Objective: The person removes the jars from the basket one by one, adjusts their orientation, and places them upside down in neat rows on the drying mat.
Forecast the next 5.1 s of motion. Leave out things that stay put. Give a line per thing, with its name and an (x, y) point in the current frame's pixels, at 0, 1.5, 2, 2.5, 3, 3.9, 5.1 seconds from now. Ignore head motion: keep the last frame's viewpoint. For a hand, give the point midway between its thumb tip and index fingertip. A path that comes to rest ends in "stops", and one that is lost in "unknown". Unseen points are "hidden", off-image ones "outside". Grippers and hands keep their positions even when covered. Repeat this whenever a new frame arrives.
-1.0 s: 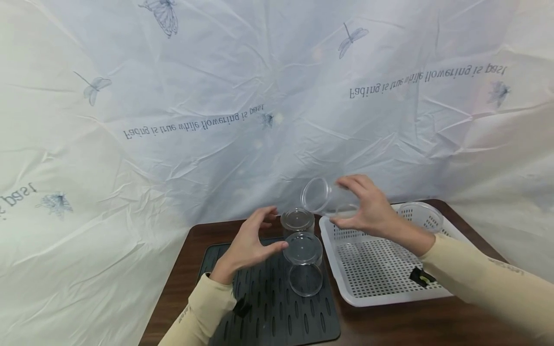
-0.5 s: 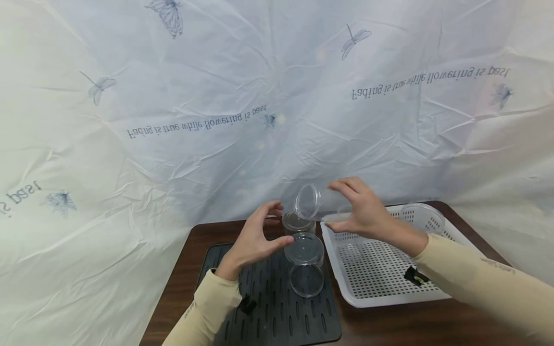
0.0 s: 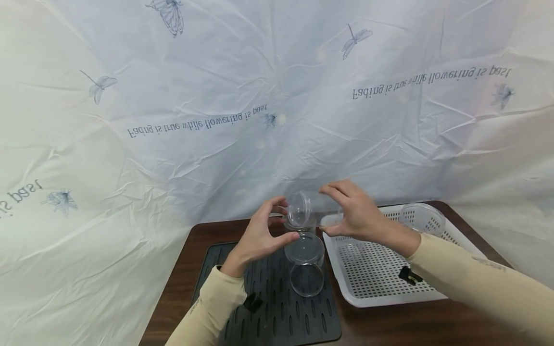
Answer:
right hand: (323, 212) (312, 221) (313, 220) (312, 215) (321, 201) (335, 189) (346, 192)

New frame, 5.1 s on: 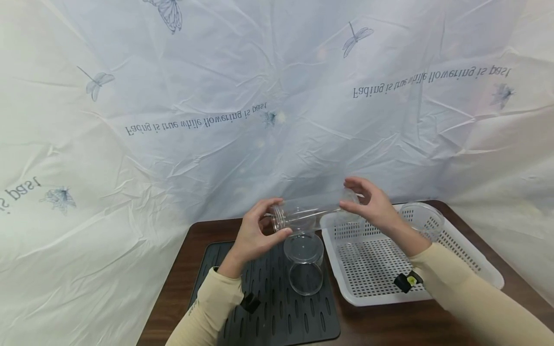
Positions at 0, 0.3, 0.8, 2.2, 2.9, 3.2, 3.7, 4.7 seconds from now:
tall narrow clear plastic jar: (315, 210) (315, 210) (315, 213) (316, 215) (324, 209) (328, 210) (331, 215) (331, 228)
left hand: (288, 217) (288, 217) (289, 220) (287, 221) (278, 217) (274, 221) (271, 229) (269, 247)
right hand: (346, 191) (348, 195) (345, 202) (344, 204) (355, 198) (359, 197) (362, 197) (363, 202)

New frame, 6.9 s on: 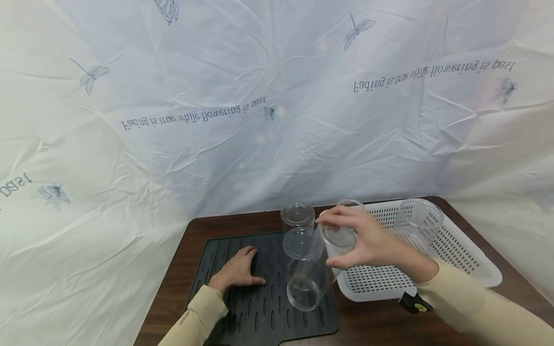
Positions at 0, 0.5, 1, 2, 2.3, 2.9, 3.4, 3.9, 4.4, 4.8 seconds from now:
tall narrow clear plastic jar: (320, 265) (315, 270) (311, 275) (309, 285) (310, 286) (310, 288) (311, 289) (309, 292) stops
right hand: (322, 247) (314, 254) (309, 259) (303, 271) (303, 273) (302, 276) (301, 277) stops

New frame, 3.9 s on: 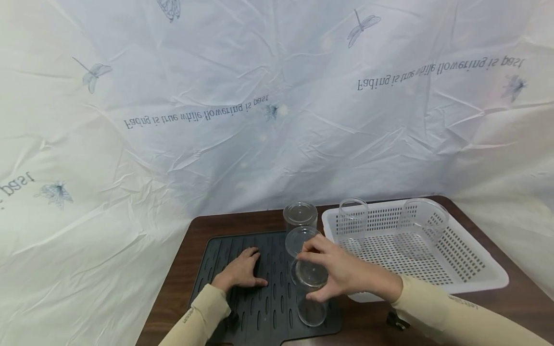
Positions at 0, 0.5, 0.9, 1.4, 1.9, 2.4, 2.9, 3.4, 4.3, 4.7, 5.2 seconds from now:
right hand: (302, 282) (303, 283) (303, 281) (315, 246) (349, 201) (388, 180) (413, 182) (419, 190) (427, 206) (428, 210) (426, 214)

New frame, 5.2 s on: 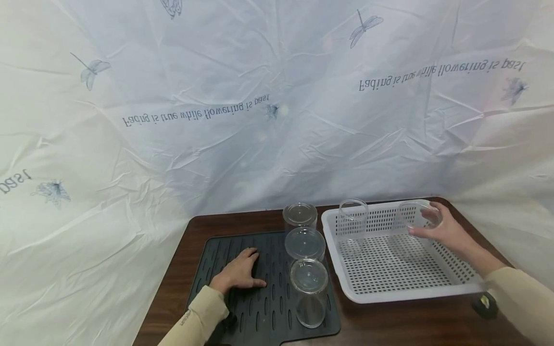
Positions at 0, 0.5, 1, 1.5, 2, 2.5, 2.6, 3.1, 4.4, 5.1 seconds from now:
wide clear plastic jar: (415, 230) (412, 231) (415, 232) (414, 231) (411, 218) (401, 204) (398, 201) (375, 193) (321, 188) (306, 195)
left hand: (263, 271) (263, 272) (263, 272) (263, 272) (264, 257) (266, 236) (267, 234) (270, 221) (288, 198) (296, 193)
right hand: (426, 216) (418, 222) (420, 222) (417, 220) (413, 207) (399, 195) (395, 193) (369, 184) (328, 187) (308, 194)

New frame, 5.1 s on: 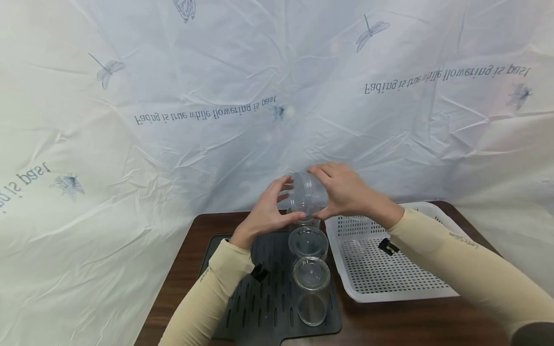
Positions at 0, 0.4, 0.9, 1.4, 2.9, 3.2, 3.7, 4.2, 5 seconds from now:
wide clear plastic jar: (313, 194) (312, 194) (312, 194) (315, 193) (319, 193) (319, 193) (319, 187) (314, 183) (294, 185)
left hand: (301, 193) (301, 193) (296, 193) (294, 192) (293, 191) (295, 191) (285, 190) (273, 208) (262, 244)
right hand: (314, 194) (309, 198) (314, 179) (341, 156) (346, 179) (344, 182) (346, 175) (337, 165) (310, 166)

